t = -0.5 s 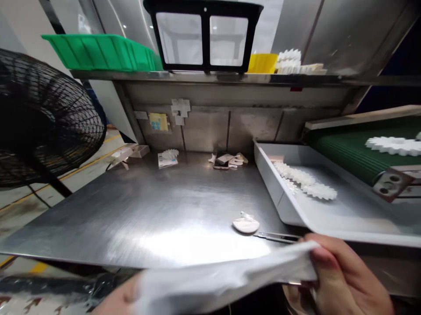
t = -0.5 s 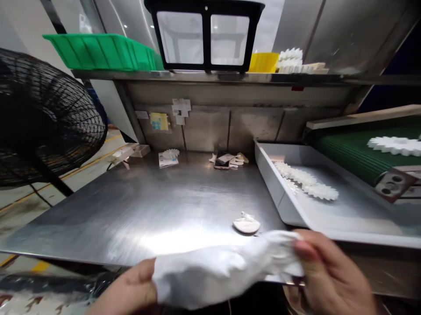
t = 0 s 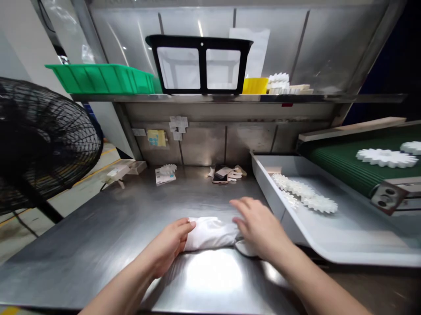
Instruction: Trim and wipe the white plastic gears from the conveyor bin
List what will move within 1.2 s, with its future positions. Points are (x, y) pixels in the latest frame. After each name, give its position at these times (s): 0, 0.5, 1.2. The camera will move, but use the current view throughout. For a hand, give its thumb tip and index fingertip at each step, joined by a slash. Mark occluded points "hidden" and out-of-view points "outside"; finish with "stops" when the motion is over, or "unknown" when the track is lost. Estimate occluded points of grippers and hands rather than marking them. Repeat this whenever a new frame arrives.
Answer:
white cloth: (210, 234) (222, 211) (218, 182)
small dark flat box: (220, 178) (219, 174) (215, 160)
left hand: (199, 222)/(203, 224) (220, 177)/(216, 172) (218, 154)/(217, 156)
right hand: (234, 220)/(230, 208) (235, 207)/(231, 205) (226, 178)/(228, 175)

